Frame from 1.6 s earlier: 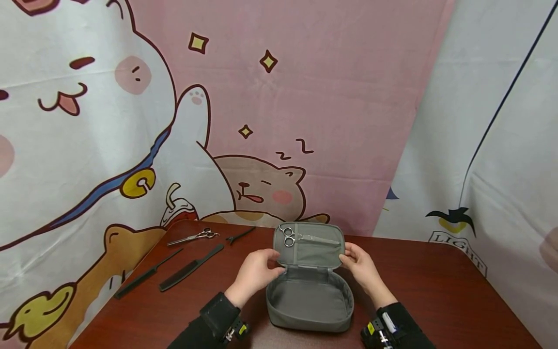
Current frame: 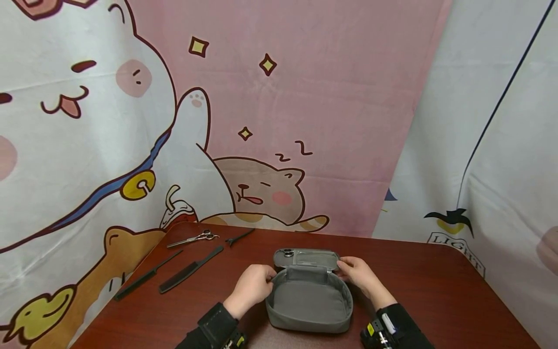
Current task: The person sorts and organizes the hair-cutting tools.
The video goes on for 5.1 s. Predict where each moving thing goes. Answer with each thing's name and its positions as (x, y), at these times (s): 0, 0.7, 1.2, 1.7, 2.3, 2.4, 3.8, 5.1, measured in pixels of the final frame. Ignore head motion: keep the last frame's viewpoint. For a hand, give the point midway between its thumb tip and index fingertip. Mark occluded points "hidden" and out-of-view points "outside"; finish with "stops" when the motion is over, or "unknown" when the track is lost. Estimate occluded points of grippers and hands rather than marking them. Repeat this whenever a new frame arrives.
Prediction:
left hand: (277, 285) (276, 285) (277, 285) (274, 283) (244, 261) (235, 254) (202, 238) (198, 247)
right hand: (342, 263) (345, 275) (348, 287) (346, 291) stops

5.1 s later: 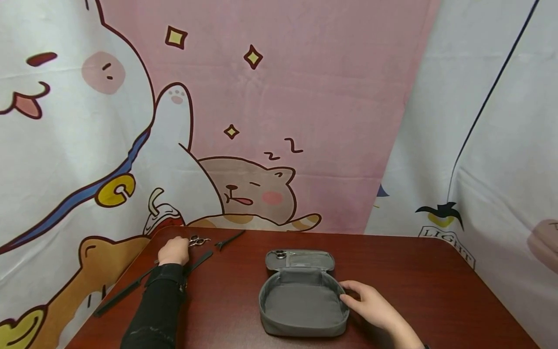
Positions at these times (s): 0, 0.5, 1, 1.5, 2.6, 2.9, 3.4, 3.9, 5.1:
silver hair scissors: (192, 241) (191, 242) (190, 245) (190, 241) (216, 232) (226, 231) (244, 237) (261, 244) (295, 265)
left hand: (186, 252) (181, 251) (181, 252) (180, 247) (210, 240) (221, 239) (241, 243) (259, 251) (292, 271)
right hand: (341, 294) (341, 293) (341, 294) (341, 294) (341, 294) (341, 294) (341, 293) (343, 276) (309, 265)

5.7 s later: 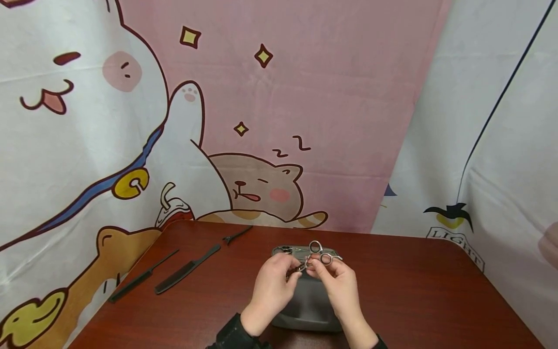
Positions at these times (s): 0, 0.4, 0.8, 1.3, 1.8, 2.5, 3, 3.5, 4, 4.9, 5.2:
silver hair scissors: (308, 262) (309, 263) (316, 259) (322, 258) (310, 267) (310, 274) (309, 277) (306, 274) (300, 261) (268, 247) (264, 246)
left hand: (303, 271) (306, 273) (306, 270) (304, 260) (312, 267) (315, 276) (312, 279) (305, 273) (287, 257) (258, 243) (253, 241)
right hand: (314, 261) (316, 261) (322, 259) (321, 264) (312, 273) (311, 278) (308, 280) (308, 280) (322, 265) (341, 259) (345, 258)

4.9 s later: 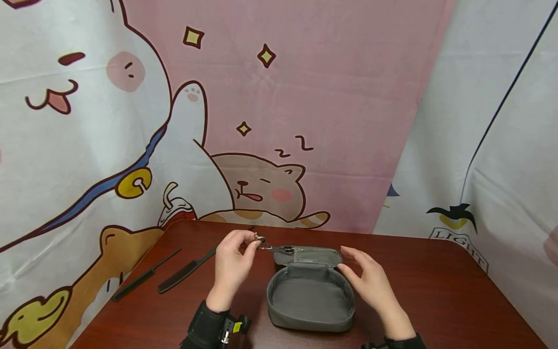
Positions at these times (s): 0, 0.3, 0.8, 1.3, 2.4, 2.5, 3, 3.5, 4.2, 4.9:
left hand: (261, 243) (256, 241) (248, 240) stops

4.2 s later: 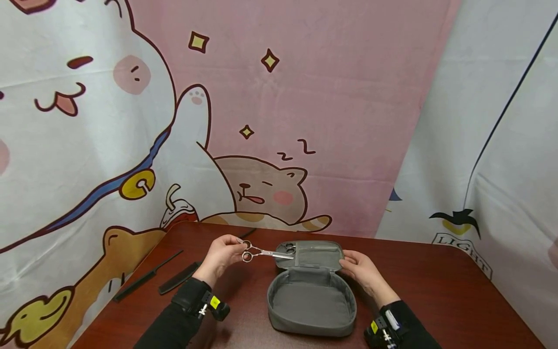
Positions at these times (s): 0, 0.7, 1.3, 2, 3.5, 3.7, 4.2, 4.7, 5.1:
silver hair scissors: (264, 252) (264, 252) (266, 253) (277, 257) (300, 259) (301, 258) stops
left hand: (247, 247) (246, 245) (249, 246) (259, 252) (283, 252) (285, 253) (287, 252) (283, 251) (281, 264)

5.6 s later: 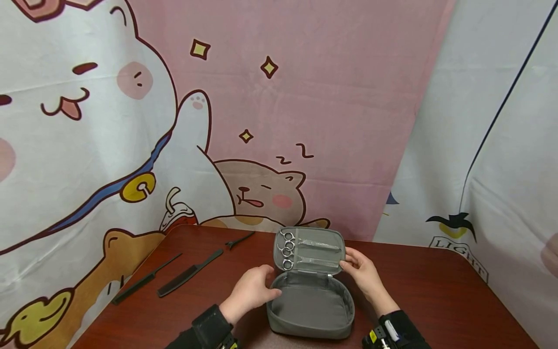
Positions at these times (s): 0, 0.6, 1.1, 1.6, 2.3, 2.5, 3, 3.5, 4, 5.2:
left hand: (280, 284) (276, 291) (276, 292) (276, 292) (276, 292) (277, 292) (279, 290) (261, 278) (229, 269) (192, 279)
right hand: (344, 256) (344, 257) (343, 261) (342, 264) (343, 268) (345, 269) (351, 268) (352, 269) (351, 266) (336, 269)

